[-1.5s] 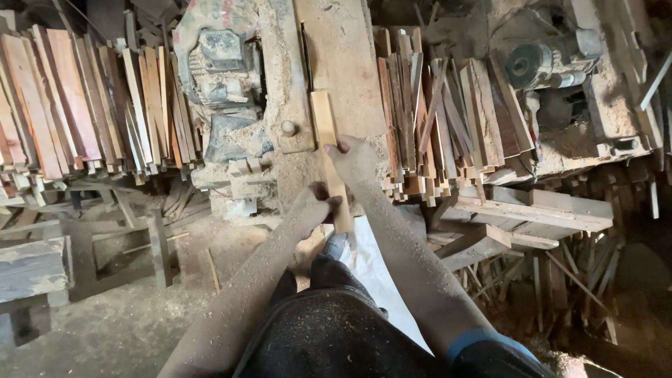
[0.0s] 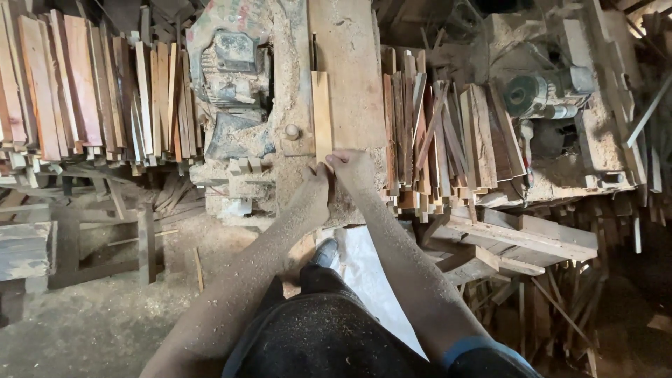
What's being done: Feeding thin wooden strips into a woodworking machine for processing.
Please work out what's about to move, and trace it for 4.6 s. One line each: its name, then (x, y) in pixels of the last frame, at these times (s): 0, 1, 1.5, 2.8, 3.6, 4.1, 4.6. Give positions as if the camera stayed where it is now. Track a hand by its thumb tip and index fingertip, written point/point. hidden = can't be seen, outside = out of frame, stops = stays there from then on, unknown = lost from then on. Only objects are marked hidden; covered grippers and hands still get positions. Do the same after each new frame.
pale yellow wooden slat: (323, 131) (322, 105) (322, 94) (354, 175) (326, 159) (325, 151) (320, 130)
left hand: (325, 212)/(321, 170) (320, 177)/(320, 145) (319, 159)/(319, 129) (332, 186)/(334, 211) (331, 240)/(318, 190) (325, 231)/(319, 181) (315, 198)/(319, 177)
right hand: (330, 160)/(331, 153) (326, 138)/(327, 132) (325, 125)/(327, 119) (342, 200)/(336, 155) (319, 158)/(323, 151) (318, 149)/(323, 143) (325, 156)/(335, 169)

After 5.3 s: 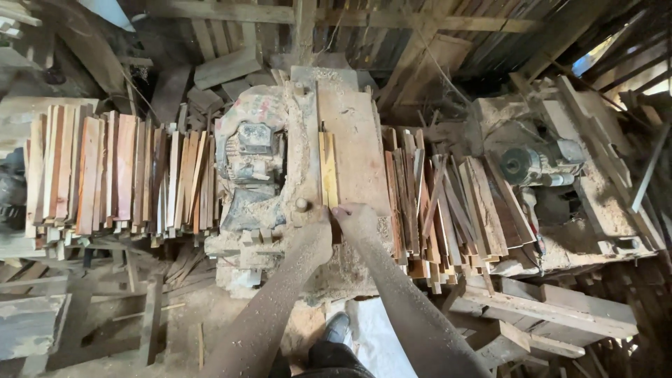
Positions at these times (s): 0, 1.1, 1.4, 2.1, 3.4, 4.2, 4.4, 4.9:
pale yellow wooden slat: (330, 184) (332, 234) (337, 222) (313, 187) (154, 182) stops
left hand: (325, 245)/(328, 217) (337, 286)/(327, 272) (334, 279)/(333, 282) (322, 252)/(320, 247) (165, 237)/(172, 235) (426, 235)/(412, 213) (444, 242)/(429, 220) (443, 241)/(430, 226)
right hand: (329, 214)/(332, 211) (338, 265)/(345, 272) (341, 257)/(336, 258) (320, 229)/(318, 220) (152, 228)/(164, 211) (417, 220)/(418, 216) (441, 229)/(444, 228) (439, 234)/(446, 236)

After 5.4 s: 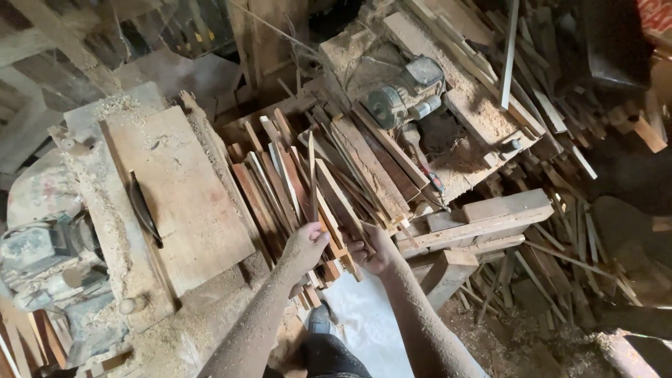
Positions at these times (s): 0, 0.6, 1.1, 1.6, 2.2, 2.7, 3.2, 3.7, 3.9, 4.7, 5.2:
wide brown wooden board: (370, 168) (370, 168) (359, 151) (300, 228) (224, 306) (205, 309) (199, 290) (194, 272) (189, 276) (182, 246) (188, 224)
thin brown wooden stick: (312, 181) (312, 181) (331, 184) (331, 184) (331, 184) (331, 184) (331, 184) hidden hidden hidden hidden
dark brown wooden slat: (340, 208) (322, 208) (343, 202) stops
left hand: (332, 234)/(325, 227) (333, 236)/(320, 229) (346, 226)/(334, 220) (299, 265)/(289, 261) (229, 353)/(226, 348) (237, 377)/(200, 351) (224, 365)/(210, 327) (216, 356)/(192, 307) (213, 359)/(189, 310) (197, 335)/(176, 290) (198, 298)/(190, 263)
right hand: (355, 223)/(348, 232) (336, 222)/(337, 215) (366, 197)/(374, 195) (304, 235)/(309, 235) (219, 294)/(217, 285) (196, 297)/(197, 288) (181, 280)/(184, 272) (184, 262)/(190, 253) (182, 277)/(192, 259) (177, 254)/(188, 239) (186, 232)/(195, 221)

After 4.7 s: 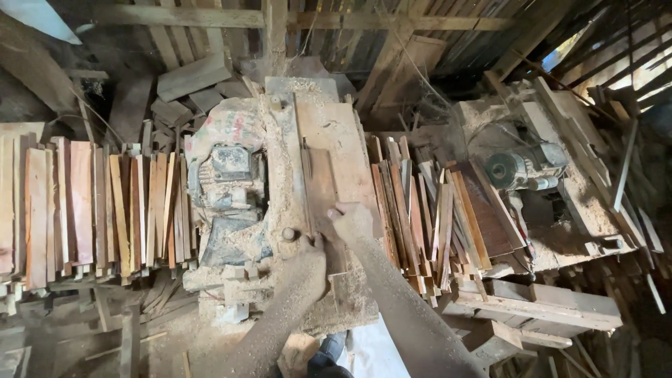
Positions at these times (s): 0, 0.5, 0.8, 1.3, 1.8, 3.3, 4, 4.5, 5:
wide brown wooden board: (324, 208) (323, 194) (326, 236) (355, 248) (332, 277) (325, 216) (322, 192) (322, 183) (354, 262)
left hand: (319, 283)/(316, 238) (313, 255)/(315, 225) (331, 304)/(315, 270) (320, 269)/(323, 264) (335, 336)/(325, 308) (315, 290)/(318, 250) (315, 259)/(316, 227) (317, 246)/(314, 218) (345, 303)/(338, 294)
right hand: (321, 212)/(328, 205) (324, 199)/(331, 194) (336, 243)/(338, 240) (354, 275)/(356, 248) (334, 253)/(338, 244) (315, 234)/(331, 223) (315, 206)/(328, 198) (315, 199)/(329, 191) (356, 272)/(363, 259)

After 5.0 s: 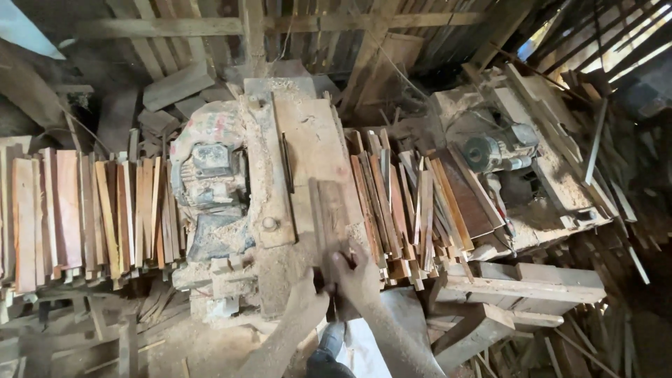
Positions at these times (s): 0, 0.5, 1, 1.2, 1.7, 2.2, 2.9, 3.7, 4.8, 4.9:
wide brown wooden board: (334, 244) (367, 214) (321, 244) (308, 246) (304, 237) (302, 215) (299, 191) (303, 215) (308, 249) (307, 243)
narrow wooden strip: hidden (340, 208) (340, 192) stops
left hand: (327, 283)/(322, 276) (343, 242)/(335, 237) (312, 277)/(312, 273) (316, 290)/(308, 279) (312, 322)/(307, 275) (308, 298)/(302, 250) (298, 255)/(296, 226) (312, 268)/(292, 253) (322, 301)/(305, 286) (323, 318)/(299, 273)
right hand: (336, 253)/(343, 241) (370, 218)/(365, 216) (310, 239)/(325, 235) (292, 245)/(309, 236) (286, 235)/(300, 226) (285, 213)/(300, 209) (284, 209)/(309, 207) (292, 238)/(312, 235) (291, 246)/(315, 226) (289, 241)/(309, 225)

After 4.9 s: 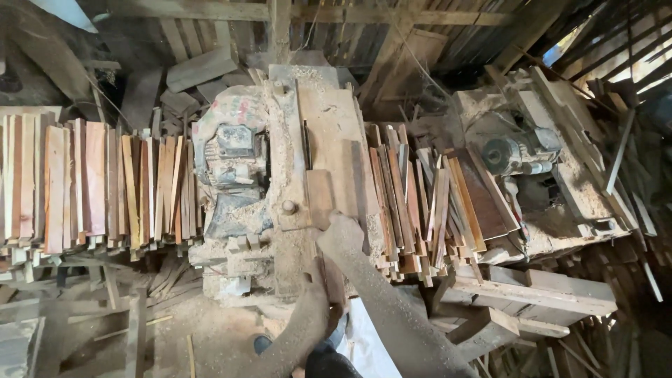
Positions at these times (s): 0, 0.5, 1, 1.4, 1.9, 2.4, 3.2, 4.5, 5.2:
wide brown wooden board: (324, 233) (321, 220) (319, 192) (317, 175) (328, 240) (371, 207) (324, 238) (316, 189) (314, 195)
left hand: (335, 307)/(314, 262) (334, 306)/(320, 250) (316, 261)/(314, 218) (312, 235)/(312, 199) (326, 286)/(325, 282) (353, 240)/(352, 233) (325, 276)/(324, 271) (313, 249)/(315, 214) (326, 257)/(318, 221)
right hand: (308, 229)/(327, 215) (304, 215)/(325, 220) (309, 195)/(323, 197) (317, 190)/(323, 188) (330, 251)/(334, 252) (372, 215)/(383, 228) (320, 225)/(321, 226) (318, 209)/(318, 211) (320, 218)/(321, 227)

